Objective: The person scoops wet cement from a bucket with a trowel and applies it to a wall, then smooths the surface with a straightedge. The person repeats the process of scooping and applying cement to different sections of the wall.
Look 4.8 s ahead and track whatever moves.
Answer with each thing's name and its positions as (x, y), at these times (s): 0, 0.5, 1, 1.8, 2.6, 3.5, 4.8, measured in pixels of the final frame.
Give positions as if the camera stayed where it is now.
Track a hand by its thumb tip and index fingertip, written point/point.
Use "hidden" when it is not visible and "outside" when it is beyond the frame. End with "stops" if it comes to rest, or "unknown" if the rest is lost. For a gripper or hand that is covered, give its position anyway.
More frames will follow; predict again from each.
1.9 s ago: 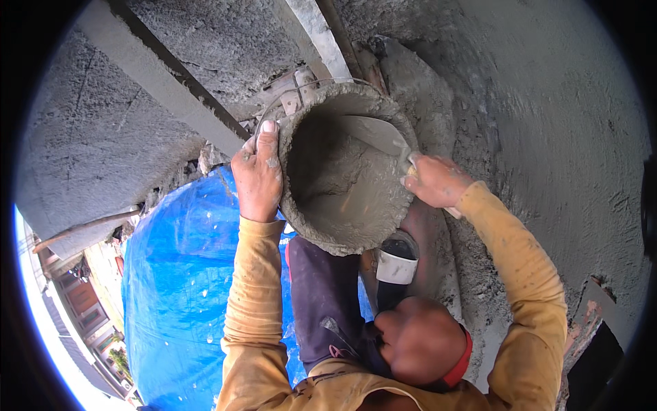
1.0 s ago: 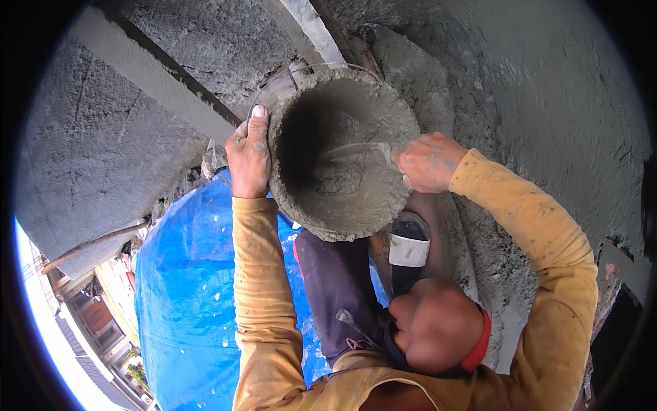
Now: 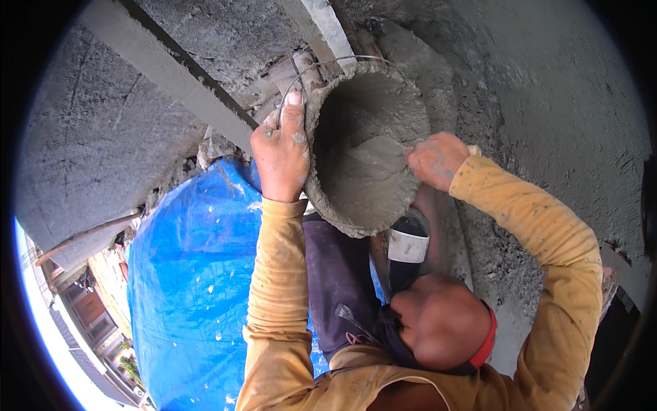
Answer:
cement-crusted bucket with wire handle: (364, 149) (350, 140) (342, 129) (356, 127) (358, 162) (337, 139) (342, 141)
wooden-handled trowel: (392, 157) (402, 143) (435, 80) (410, 111) (372, 179) (460, 58) (364, 175)
left hand: (297, 96)/(307, 109) (265, 97)/(283, 106) (245, 108)/(267, 120) (280, 88)/(295, 103) (272, 131)/(293, 136) (230, 141)/(262, 143) (247, 109)/(270, 119)
right hand: (421, 166)/(423, 164) (437, 182)/(440, 165) (462, 111)/(468, 102) (466, 137)/(463, 114) (400, 193)/(403, 182) (475, 90)/(483, 80) (403, 186)/(403, 174)

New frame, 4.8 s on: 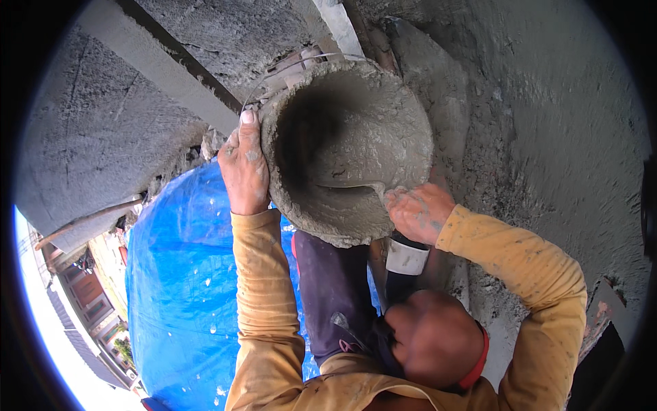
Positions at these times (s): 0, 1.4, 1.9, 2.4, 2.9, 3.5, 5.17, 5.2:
cement-crusted bucket with wire handle: (347, 152) (361, 177) (343, 153) (344, 145) (353, 136) (359, 144) (336, 162) (339, 156)
wooden-handled trowel: (368, 186) (369, 195) (438, 123) (444, 49) (529, 102) (385, 118) (464, 163) (472, 157)
left hand: (246, 113)/(271, 123) (258, 145)/(284, 166) (233, 141)/(265, 136) (229, 147)/(264, 160) (237, 138)/(266, 158) (272, 108)/(295, 130) (218, 152)/(244, 138) (217, 152)/(243, 137)
right hand: (408, 201)/(409, 188) (396, 208)/(402, 197) (473, 170)/(478, 163) (471, 73)/(472, 75) (544, 128)/(539, 125) (408, 150)/(410, 145) (498, 190)/(494, 185) (500, 183)/(495, 182)

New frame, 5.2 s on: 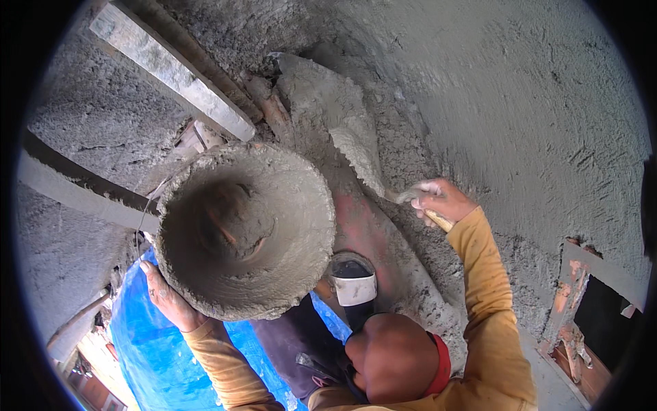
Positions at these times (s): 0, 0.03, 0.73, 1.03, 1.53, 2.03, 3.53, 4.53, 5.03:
cement-crusted bucket with wire handle: (246, 231) (248, 224) (251, 222) (250, 223) (250, 220) (251, 213) (261, 243) (273, 355) (226, 372)
wooden-handled trowel: (378, 180) (385, 170) (412, 107) (455, 135) (435, 154) (429, 257) outside outside outside
left hand: (144, 259)/(161, 236) (143, 259)/(161, 235) (150, 256)/(170, 236) (150, 256)/(170, 234) (145, 252)/(164, 231) (139, 214)/(160, 202) (212, 203)/(213, 216) (218, 332)/(258, 317) (145, 361)/(171, 322)
right hand: (420, 195)/(417, 188) (421, 186)/(417, 184) (421, 135)/(426, 132) (466, 169)/(469, 161) (447, 173)/(445, 169) (428, 290)/(438, 287) outside outside outside

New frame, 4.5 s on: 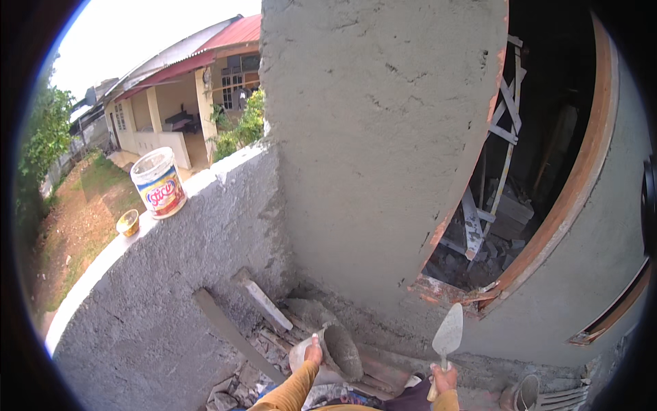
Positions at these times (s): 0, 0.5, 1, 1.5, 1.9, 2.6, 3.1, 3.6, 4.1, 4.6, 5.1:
cement-crusted bucket with wire handle: (328, 356) (298, 371) (325, 356) (452, 356) (476, 382) outside outside outside outside hidden hidden
wooden-handled trowel: (446, 341) (389, 365) (396, 349) (534, 320) (585, 368) hidden hidden hidden hidden hidden hidden
left hand: (313, 336)/(320, 351) (293, 352)/(294, 357) (371, 351)/(358, 354) (498, 345)/(492, 341) (538, 341)/(523, 349) (551, 333)/(545, 331) (571, 332)/(564, 332) (586, 339)/(582, 339) (584, 352)/(580, 350) unknown
right hand: (434, 367)/(439, 367) (383, 389)/(393, 385) (391, 372)/(396, 360) (529, 338)/(524, 335) (580, 370)/(574, 373) unknown

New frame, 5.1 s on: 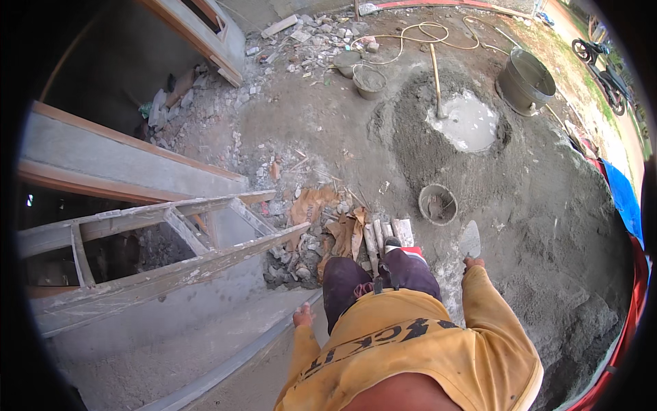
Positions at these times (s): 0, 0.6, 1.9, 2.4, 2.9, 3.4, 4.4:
wooden-handled trowel: (470, 247) (444, 179) (372, 86) (371, 79) (349, 64) (349, 59) (378, 82)
left hand: (308, 303)/(309, 308) (285, 217)/(286, 224) (317, 73)/(317, 67) (316, 71)/(315, 67) (319, 66)/(317, 63) (318, 66)/(316, 63) unknown
right hand: (465, 261)/(468, 263) (438, 186)/(439, 195) (367, 86)/(369, 90) (364, 79)/(371, 81) (346, 65)/(347, 68) (345, 60)/(351, 61) (371, 82)/(377, 86)

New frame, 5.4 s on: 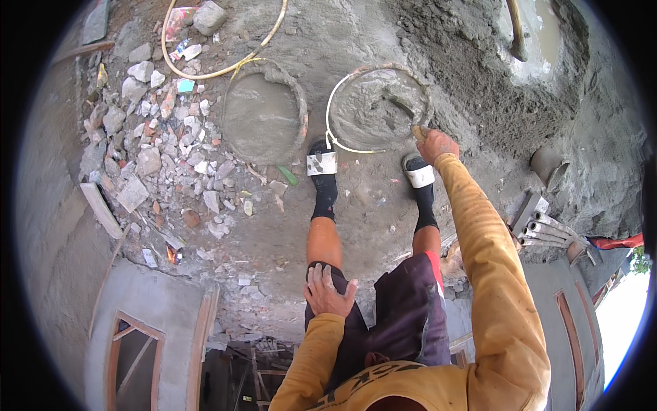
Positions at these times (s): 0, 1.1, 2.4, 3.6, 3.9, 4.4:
wooden-handled trowel: (411, 118) (383, 112) hidden hidden hidden (540, 292)
cement-filled bucket with white handle: (380, 108) (380, 108) (490, 264) hidden hidden (533, 283)
left hand: (353, 283)/(327, 268) (351, 282)/(325, 268) (289, 217)/(235, 209) unknown
right hand: (423, 144)/(426, 134) (361, 144)/(374, 130) (495, 288)/(482, 285) (483, 313)/(485, 303) (501, 318)/(503, 306) (525, 314)/(528, 306)

